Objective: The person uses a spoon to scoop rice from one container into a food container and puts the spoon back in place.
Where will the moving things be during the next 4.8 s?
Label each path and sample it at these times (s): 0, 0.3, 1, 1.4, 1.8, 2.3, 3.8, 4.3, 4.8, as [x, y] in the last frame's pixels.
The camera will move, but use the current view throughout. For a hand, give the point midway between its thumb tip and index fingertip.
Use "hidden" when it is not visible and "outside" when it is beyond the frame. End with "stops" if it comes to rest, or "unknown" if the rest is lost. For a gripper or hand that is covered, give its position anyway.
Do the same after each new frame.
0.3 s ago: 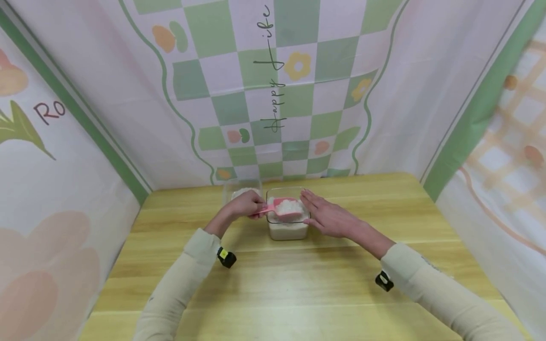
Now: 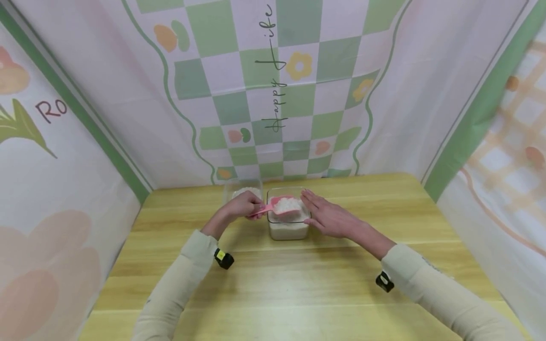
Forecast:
pink plastic scoop: [281, 206] [275, 202] [263, 198] [252, 196] [244, 196] [236, 195] [237, 192] stops
left hand: [275, 212] [271, 210] [259, 208] [248, 207] [241, 206] [234, 204] [237, 202] stops

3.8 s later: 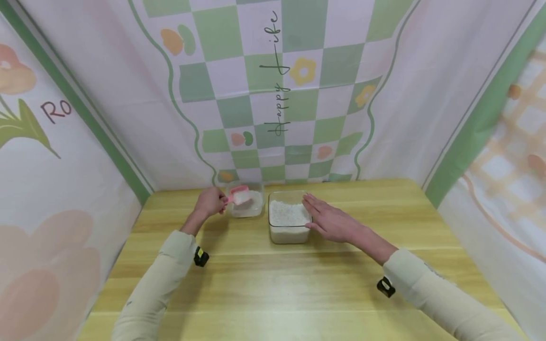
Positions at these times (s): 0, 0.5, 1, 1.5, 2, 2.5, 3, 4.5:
pink plastic scoop: [239, 195] [239, 194] [238, 192] [235, 191] [234, 191] [240, 190] [260, 189] [291, 208]
left hand: [238, 204] [239, 202] [238, 201] [234, 200] [231, 200] [238, 199] [257, 195] [299, 210]

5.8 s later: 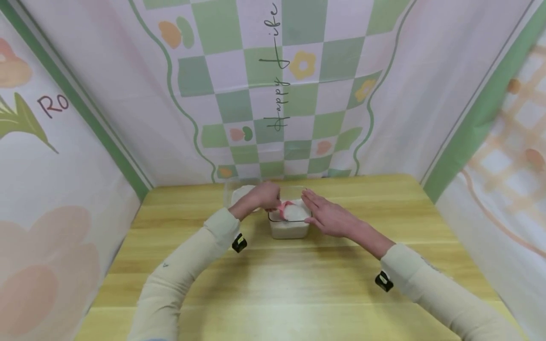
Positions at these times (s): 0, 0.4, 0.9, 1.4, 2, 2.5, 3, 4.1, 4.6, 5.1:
pink plastic scoop: [285, 207] [283, 208] [283, 208] [281, 206] [273, 200] [262, 198] [250, 195] [238, 193] [235, 193] [232, 193]
left hand: [286, 207] [283, 207] [279, 208] [276, 209] [269, 207] [258, 205] [246, 202] [235, 199] [232, 199] [229, 199]

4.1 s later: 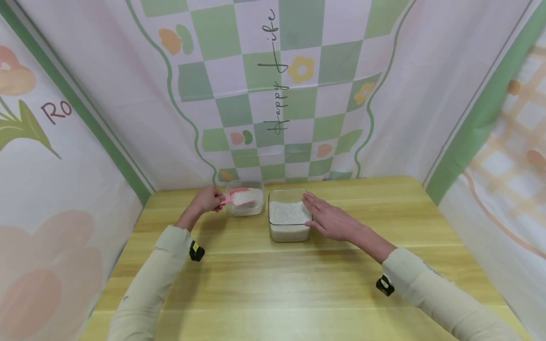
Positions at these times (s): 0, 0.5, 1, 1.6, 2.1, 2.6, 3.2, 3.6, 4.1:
pink plastic scoop: [239, 196] [235, 196] [232, 196] [231, 195] [239, 192] [252, 187] [272, 195] [280, 197] [286, 203]
left hand: [235, 202] [232, 202] [230, 202] [229, 199] [235, 199] [250, 194] [266, 199] [274, 200] [289, 200]

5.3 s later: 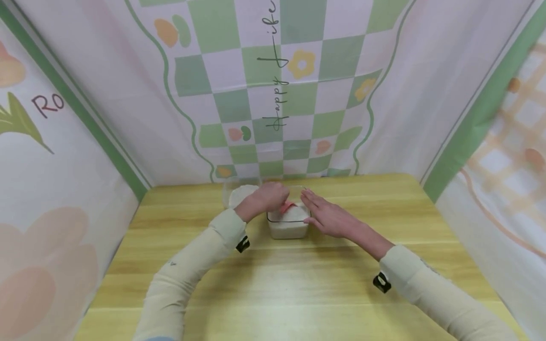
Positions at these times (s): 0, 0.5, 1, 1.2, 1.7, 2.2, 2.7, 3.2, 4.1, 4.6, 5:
pink plastic scoop: [287, 207] [283, 208] [284, 208] [282, 207] [279, 204] [274, 199] [262, 195] [246, 194] [229, 193] stops
left hand: [293, 202] [283, 204] [280, 209] [278, 210] [274, 210] [270, 208] [257, 205] [242, 203] [228, 203] stops

